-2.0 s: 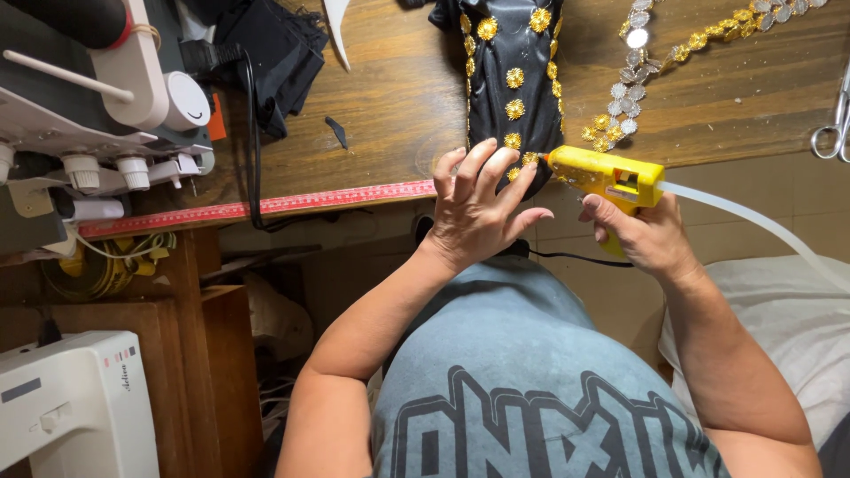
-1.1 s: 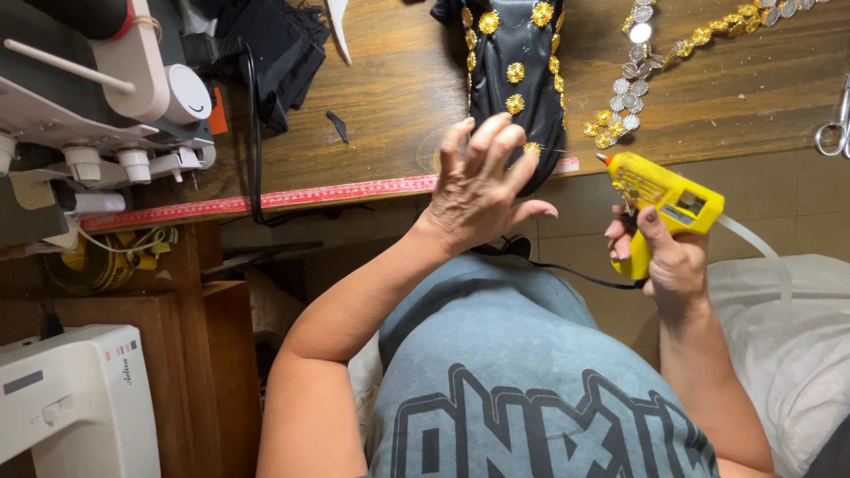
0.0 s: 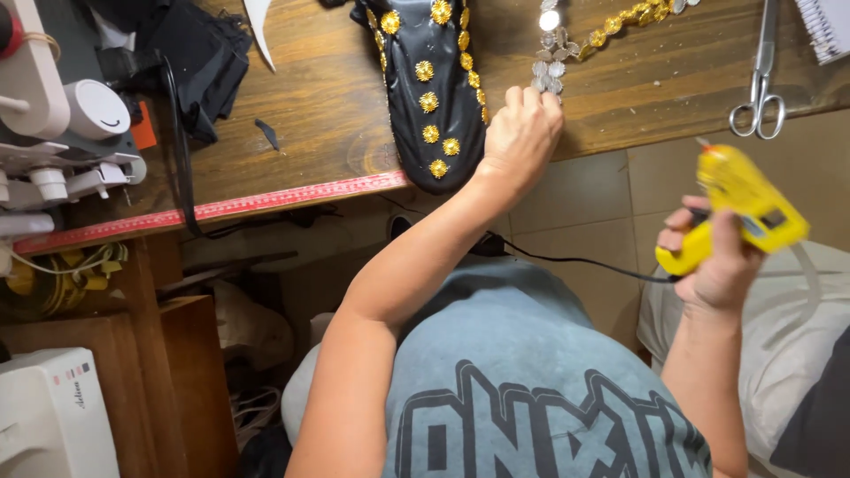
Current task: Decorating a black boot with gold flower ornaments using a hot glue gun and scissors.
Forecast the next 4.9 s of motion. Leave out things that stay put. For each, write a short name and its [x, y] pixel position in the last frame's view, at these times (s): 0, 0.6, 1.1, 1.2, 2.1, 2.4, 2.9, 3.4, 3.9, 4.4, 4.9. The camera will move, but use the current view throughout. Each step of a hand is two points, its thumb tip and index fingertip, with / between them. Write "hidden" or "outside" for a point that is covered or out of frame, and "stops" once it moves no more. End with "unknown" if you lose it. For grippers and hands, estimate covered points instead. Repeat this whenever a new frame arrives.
yellow hot glue gun: [744, 206] [701, 59] [704, 65] stops
silver metal scissors: [761, 77] [761, 77] [781, 58] [784, 56] [730, 209] [616, 224] [626, 214] [627, 220] [617, 211] [612, 197] [607, 182]
strip of gold flower trim with silver backs: [555, 48] [558, 50] [573, 54] [573, 55] [562, 69] [565, 78] [566, 81] [569, 78] [566, 75] stops
left hand: [537, 108]/[542, 119] [515, 121]/[533, 103] [530, 108]/[554, 81] [531, 108]/[549, 81] [541, 166]/[521, 142] [544, 174]/[517, 146] [551, 177]/[517, 147] [553, 171]/[521, 145] [549, 161]/[511, 142] [552, 157]/[512, 140] [558, 158]/[519, 140]
right hand: [725, 209]/[691, 208] [670, 106]/[721, 63] [753, 93]/[756, 90] [742, 93]/[759, 79] [737, 270]/[702, 232] [627, 259]/[603, 241] [627, 253]/[609, 214] [665, 259]/[615, 236] [633, 256]/[601, 218] [612, 245]/[602, 209] [612, 232]/[599, 197]

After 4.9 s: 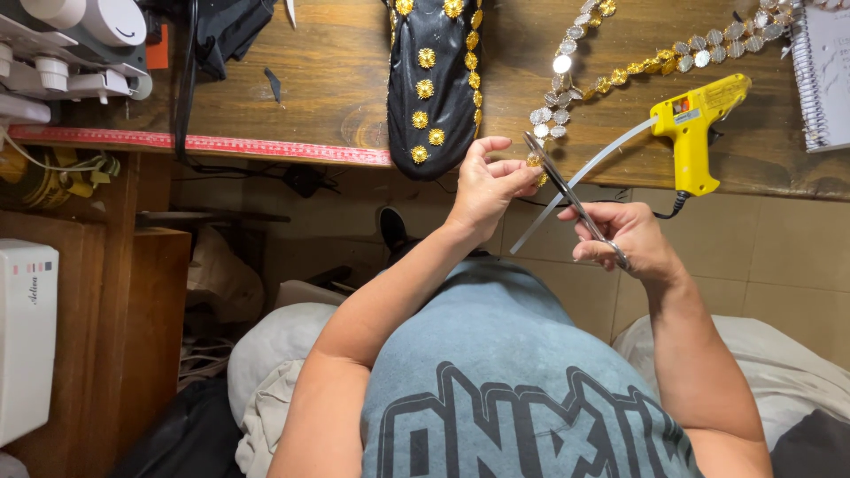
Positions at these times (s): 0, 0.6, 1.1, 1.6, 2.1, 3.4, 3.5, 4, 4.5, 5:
yellow hot glue gun: [696, 117] [696, 117] [696, 117] [696, 117] [696, 117] [696, 117] [696, 117] [701, 142] [537, 114] [589, 123]
silver metal scissors: [575, 202] [635, 126] [634, 119] [570, 238] [557, 230] [793, 83] [737, 123] stops
gold flower ornament: hidden [552, 160] [540, 156] [539, 147] [536, 144] [505, 133] [507, 133] [501, 138] [440, 139] [374, 140]
left hand: [537, 169]/[508, 145] [547, 160]/[545, 156] [536, 151]/[538, 152] [539, 145]/[539, 148] [534, 141]/[535, 144] [506, 137]/[505, 143] [505, 140]/[504, 146] [496, 140]/[499, 143] [489, 140]/[493, 143] [383, 146]/[389, 144]
right hand: [572, 255]/[569, 219] [568, 164]/[595, 153] [568, 159]/[595, 149] [573, 282]/[554, 275] [549, 254]/[541, 257] [785, 136]/[789, 105] [751, 120]/[768, 104] [647, 168]/[678, 136] [513, 153]/[547, 116] [608, 124]/[574, 124]

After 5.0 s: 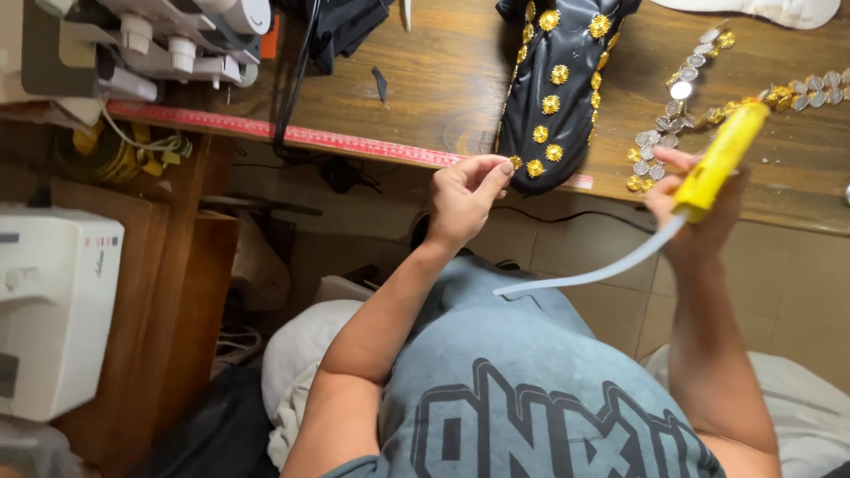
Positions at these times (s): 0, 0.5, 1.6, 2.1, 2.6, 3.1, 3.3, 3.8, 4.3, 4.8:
yellow hot glue gun: [717, 162] [598, 188] [567, 178] [576, 182] [590, 187] [599, 197] [602, 200] [640, 215] [661, 235] [672, 235]
gold flower ornament: [514, 162] [505, 149] [512, 152] [517, 150] [514, 143] stops
left hand: [508, 166]/[510, 164] [498, 151]/[502, 150] [503, 151]/[506, 155] [510, 150]/[511, 150] [487, 142]/[500, 122] [467, 137]/[509, 139] [477, 149]/[507, 138] [528, 135]/[522, 122] [546, 225]/[557, 146] [554, 207]/[558, 137]
right hand: [744, 166]/[695, 161] [571, 213]/[571, 202] [546, 196]/[555, 209] [553, 201]/[557, 210] [566, 207]/[569, 209] [574, 210]/[577, 214] [579, 216]/[581, 218] [608, 229]/[605, 218] [629, 248]/[622, 230] [638, 245]/[629, 229]

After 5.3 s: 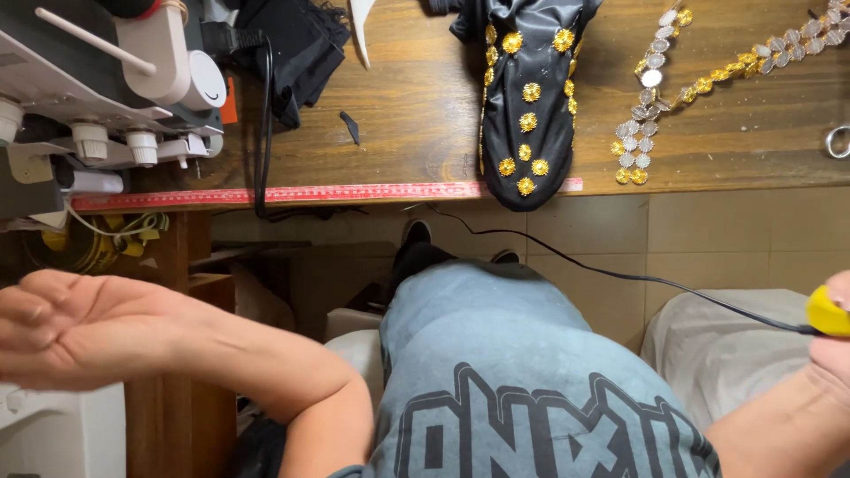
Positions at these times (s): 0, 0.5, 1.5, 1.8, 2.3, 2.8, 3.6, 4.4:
yellow hot glue gun: [831, 311] [843, 242] [618, 144] [616, 146] [637, 141] [716, 116] [751, 133] [644, 138]
left hand: outside/[44, 356] [215, 299]/[170, 316] [540, 204]/[537, 169] [529, 211]/[527, 182] [555, 246]/[540, 248] [603, 200]/[609, 177] [635, 174]/[626, 138] [403, 287]/[401, 285]
right hand: [811, 348]/[829, 309] outside/[846, 237] [582, 155]/[592, 177] [589, 159]/[599, 179] [610, 154]/[610, 161] [716, 130]/[658, 141] [753, 141]/[694, 150] [619, 149]/[613, 150]

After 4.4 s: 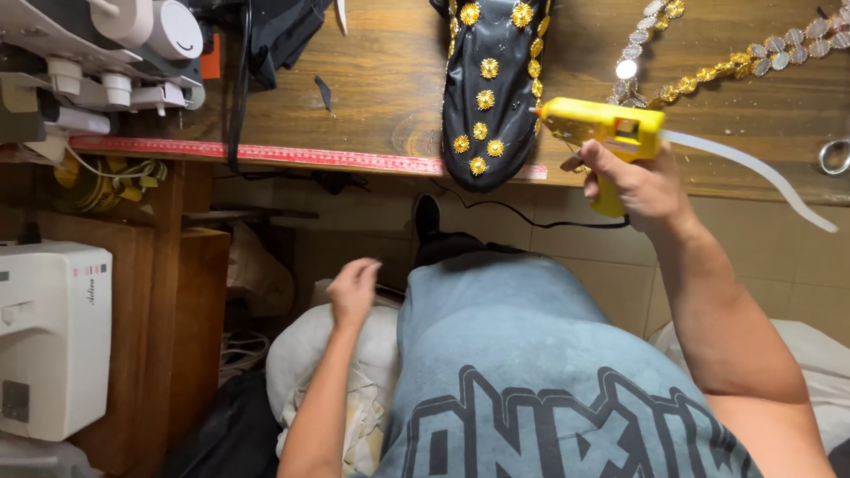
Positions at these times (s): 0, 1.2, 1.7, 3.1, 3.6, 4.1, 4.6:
yellow hot glue gun: [607, 133] [593, 132] [594, 135] [588, 135] [588, 135] [583, 137] [591, 137]
left hand: [375, 263]/[374, 261] [501, 106]/[504, 105] [508, 102]/[514, 102] [514, 101]/[521, 101] [512, 102]/[520, 102] [501, 102]/[527, 94] [507, 114]/[520, 105]
right hand: [578, 142]/[577, 143] [560, 139]/[569, 176] [570, 143]/[570, 158] [566, 141]/[565, 166] [567, 136]/[565, 165] [564, 143]/[563, 159] [572, 144]/[569, 160]

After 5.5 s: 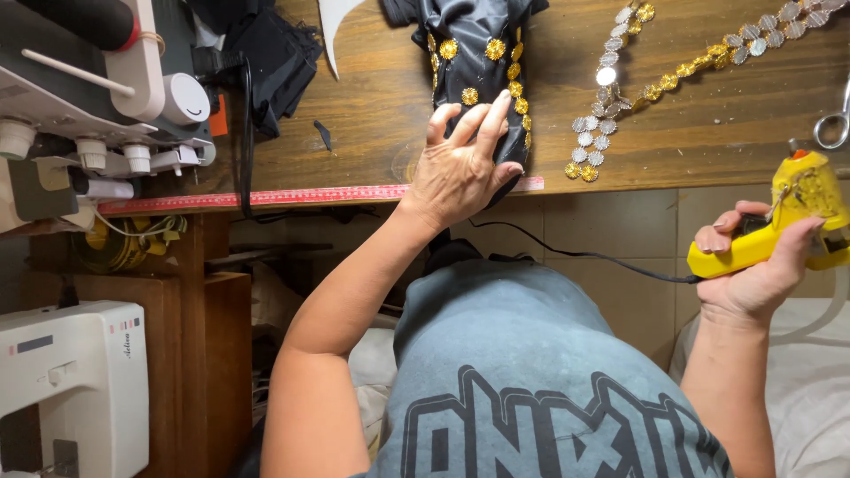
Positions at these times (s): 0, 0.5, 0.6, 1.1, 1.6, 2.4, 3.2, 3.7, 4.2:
yellow hot glue gun: [797, 219] [816, 216] [813, 216] [772, 167] [785, 161] [690, 205] [468, 197] [471, 188] [474, 187]
gold flower ornament: hidden hidden hidden hidden hidden [382, 161] [384, 124] [425, 95] [411, 86]
left hand: [520, 162]/[505, 107] [520, 120]/[412, 54] [514, 120]/[413, 48] [497, 210]/[499, 205] [559, 138]/[570, 124] [382, 166]/[380, 165] [381, 130]/[379, 124] [413, 96]/[427, 102] [401, 70]/[415, 77]
right hand: [817, 224]/[744, 215] [843, 219]/[767, 206] [828, 219]/[759, 208] [733, 199]/[770, 172] [735, 194]/[761, 178] [639, 208]/[654, 196] [436, 205]/[444, 218] [444, 191]/[457, 204] [450, 189]/[454, 203]

